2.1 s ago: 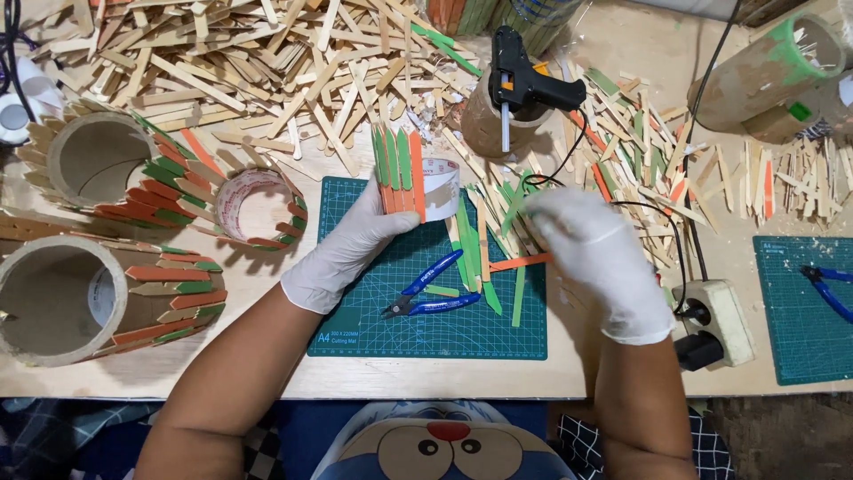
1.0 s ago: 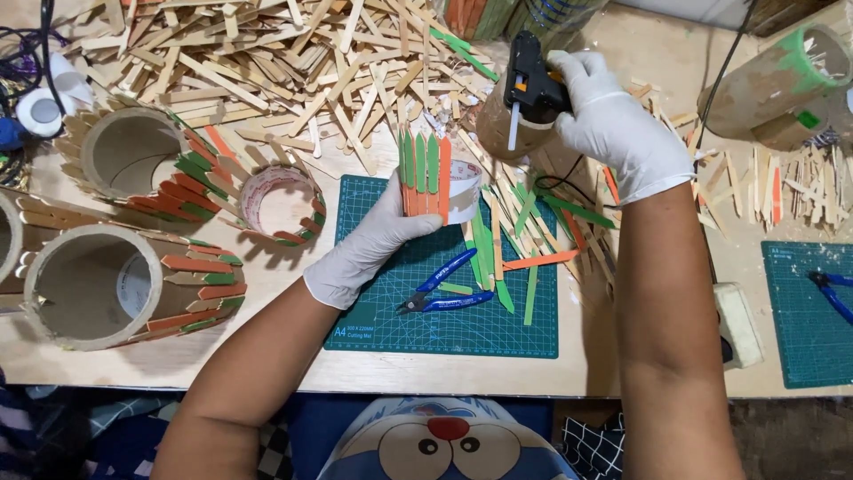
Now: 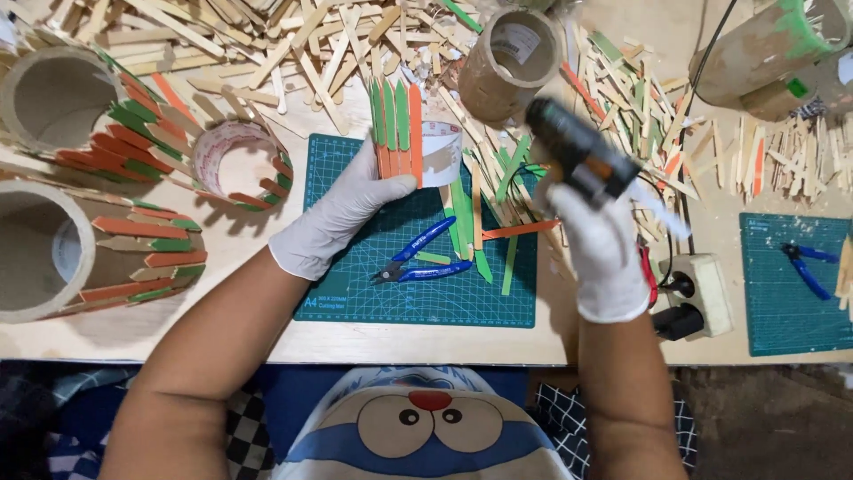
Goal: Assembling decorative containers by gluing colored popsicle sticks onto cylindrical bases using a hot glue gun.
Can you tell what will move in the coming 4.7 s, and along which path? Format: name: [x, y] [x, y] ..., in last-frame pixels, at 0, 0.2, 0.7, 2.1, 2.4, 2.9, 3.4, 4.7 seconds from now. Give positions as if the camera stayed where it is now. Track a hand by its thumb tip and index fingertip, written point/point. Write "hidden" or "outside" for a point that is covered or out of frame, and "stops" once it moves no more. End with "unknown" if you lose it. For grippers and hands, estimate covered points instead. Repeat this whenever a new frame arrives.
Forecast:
black hot glue gun: [578, 149] [543, 204] [540, 200] [572, 200] [566, 202] [541, 198] [508, 216] [500, 216]
left hand: [428, 181]/[413, 108] [428, 183]/[412, 110] [428, 187]/[411, 113] [416, 189]/[407, 117] [407, 192]/[400, 115] [421, 184]/[411, 117] [432, 205]/[410, 123] [427, 208]/[412, 122]
right hand: [536, 186]/[532, 165] [512, 219]/[519, 205] [513, 216]/[513, 211] [546, 223]/[552, 193] [538, 223]/[548, 190] [526, 222]/[527, 219] [482, 232]/[494, 209] [478, 235]/[486, 222]

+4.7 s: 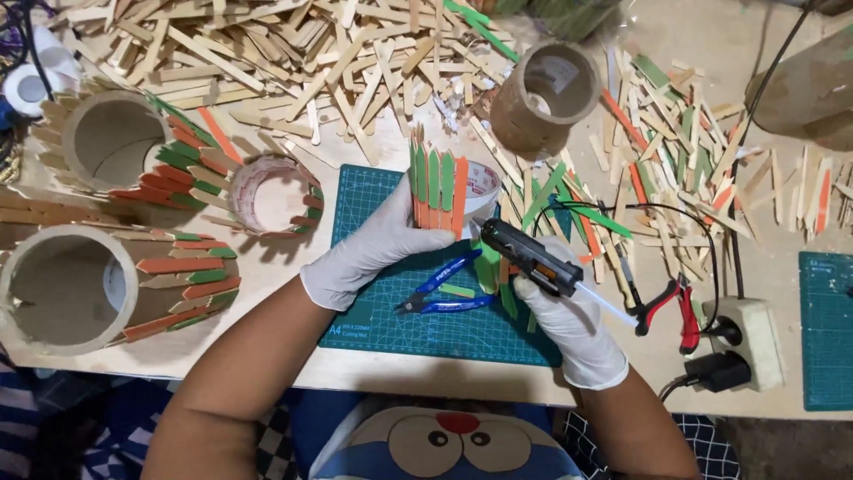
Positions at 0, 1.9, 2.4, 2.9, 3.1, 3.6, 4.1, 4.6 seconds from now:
left hand: [455, 246]/[443, 158] [455, 229]/[451, 171] [458, 244]/[456, 170] [454, 240]/[449, 164] [453, 237]/[443, 162] [455, 241]/[447, 165] [461, 245]/[463, 172] [458, 244]/[454, 167]
right hand: [507, 273]/[516, 260] [506, 269]/[531, 239] [515, 277]/[523, 252] [508, 275]/[513, 264] [508, 277]/[510, 268] [506, 274]/[510, 263] [514, 275]/[523, 251] [511, 275]/[513, 263]

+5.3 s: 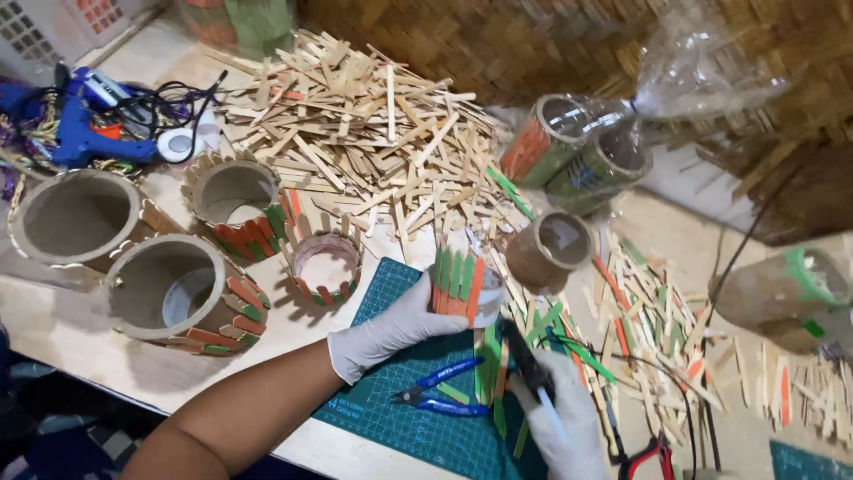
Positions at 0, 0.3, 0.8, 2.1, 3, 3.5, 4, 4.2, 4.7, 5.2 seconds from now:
white tape roll partly covered with green and orange sticks: [464, 285] [460, 287] [452, 276] [461, 289] [463, 293] [462, 294] [463, 294] [462, 295] [457, 305] [463, 297]
black hot glue gun: [525, 360] [561, 276] [568, 226] stops
orange pointed popsicle stick: hidden hidden hidden [515, 358] [535, 351] [546, 396] [587, 315] [602, 286] [520, 286] [520, 326]
left hand: [468, 325]/[464, 265] [484, 322]/[477, 266] [465, 314]/[457, 259] [464, 331]/[464, 270] [464, 339]/[467, 273] [464, 332]/[470, 271] [461, 340]/[466, 273] [463, 339]/[467, 274] [452, 350]/[464, 300] [457, 341]/[465, 278]
right hand: [517, 380]/[527, 356] [551, 309]/[573, 280] [533, 356]/[527, 343] [516, 329]/[523, 299] [528, 316]/[529, 277] [535, 388]/[521, 380] [550, 359]/[556, 370] [618, 299]/[649, 299] [532, 302]/[547, 303] [543, 317]/[566, 299]

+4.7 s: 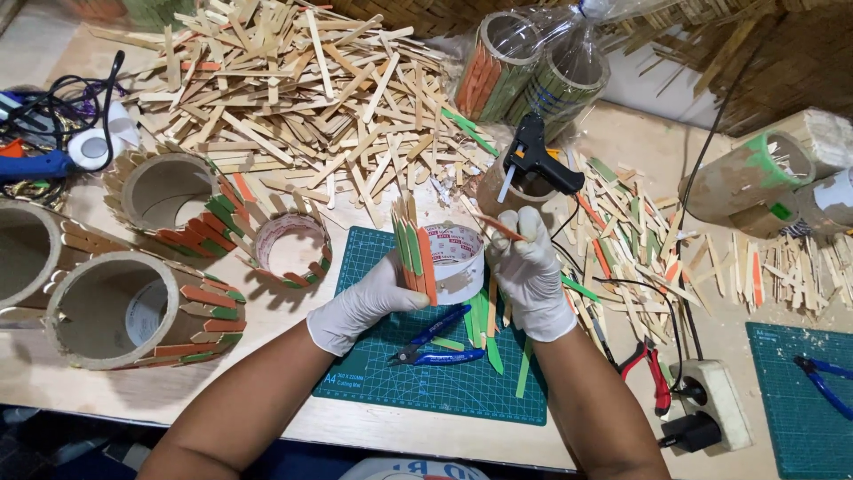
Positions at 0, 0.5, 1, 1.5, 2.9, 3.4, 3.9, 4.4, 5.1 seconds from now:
orange pointed popsicle stick: [500, 227] [505, 267] [479, 264] [470, 266] [467, 265] stops
left hand: [442, 304]/[445, 252] [446, 293]/[444, 229] [453, 294]/[448, 223] [454, 293]/[451, 232] [455, 293]/[449, 234] [454, 292]/[449, 231] stops
right hand: [514, 240]/[529, 238] [526, 253]/[546, 231] [485, 244]/[492, 199] [469, 246]/[471, 206] [463, 246]/[469, 210] [462, 245]/[469, 209] [459, 248]/[467, 210] stops

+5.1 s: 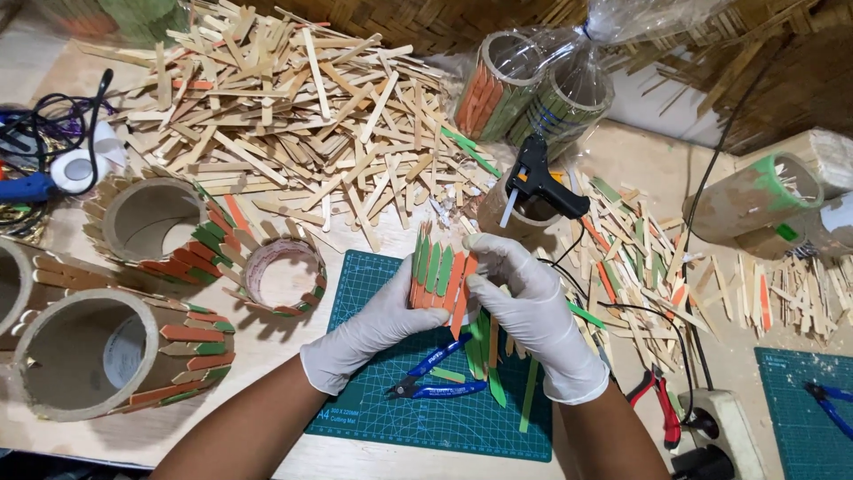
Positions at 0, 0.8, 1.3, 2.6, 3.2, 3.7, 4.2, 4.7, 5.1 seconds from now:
white tape roll partly covered with green and orange sticks: [441, 275] [441, 277] [440, 275] [422, 258] [429, 271] [438, 282] [436, 292] stops
orange pointed popsicle stick: [462, 296] [462, 294] [459, 290] [420, 266] [442, 289] [453, 303] [451, 309] stops
blue-handled cutters: [432, 379] [432, 379] [432, 379] [430, 378] [532, 381] [544, 298] [517, 273] [510, 272] [503, 278]
left hand: [454, 322]/[445, 252] [449, 323]/[441, 251] [448, 318]/[443, 252] [428, 290]/[412, 224] [452, 311]/[437, 243] [456, 343]/[444, 262] [451, 336]/[443, 256] stops
right hand: [460, 283]/[464, 244] [459, 281]/[465, 242] [458, 296]/[473, 229] [457, 408]/[428, 362] [543, 385]/[507, 350] [539, 319]/[522, 273] [523, 281]/[518, 245] [504, 290]/[500, 235] [512, 288]/[525, 261]

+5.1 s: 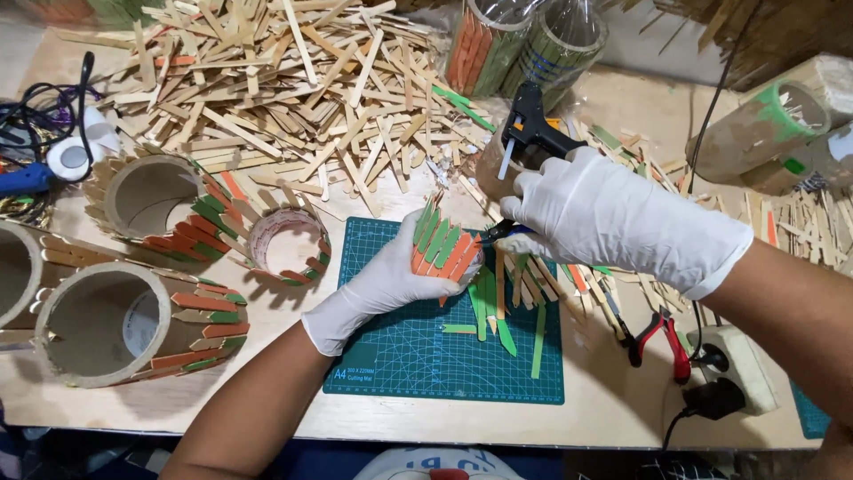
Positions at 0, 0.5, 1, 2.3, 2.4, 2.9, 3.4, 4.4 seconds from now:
white tape roll partly covered with green and orange sticks: [445, 248] [446, 248] [445, 250] [447, 250] [448, 250] [446, 247] [450, 251] [420, 219]
orange pointed popsicle stick: [460, 267] [461, 268] [462, 270] [462, 269] [463, 269] [461, 267] [466, 268] [431, 227]
blue-handled cutters: [507, 229] [502, 233] [502, 232] [504, 227] [505, 227] [499, 225] [505, 229] [502, 274]
left hand: [458, 293]/[441, 218] [461, 292]/[442, 216] [456, 292]/[436, 214] [463, 297]/[444, 217] [462, 296]/[442, 216] [462, 297]/[442, 217] [460, 298]/[439, 216] [442, 240]/[415, 188]
right hand: [517, 239]/[528, 211] [507, 247]/[538, 216] [512, 240]/[534, 218] [497, 244]/[543, 211] [497, 245]/[545, 212] [495, 236]/[540, 205] [504, 245]/[545, 209] [503, 276]/[486, 274]

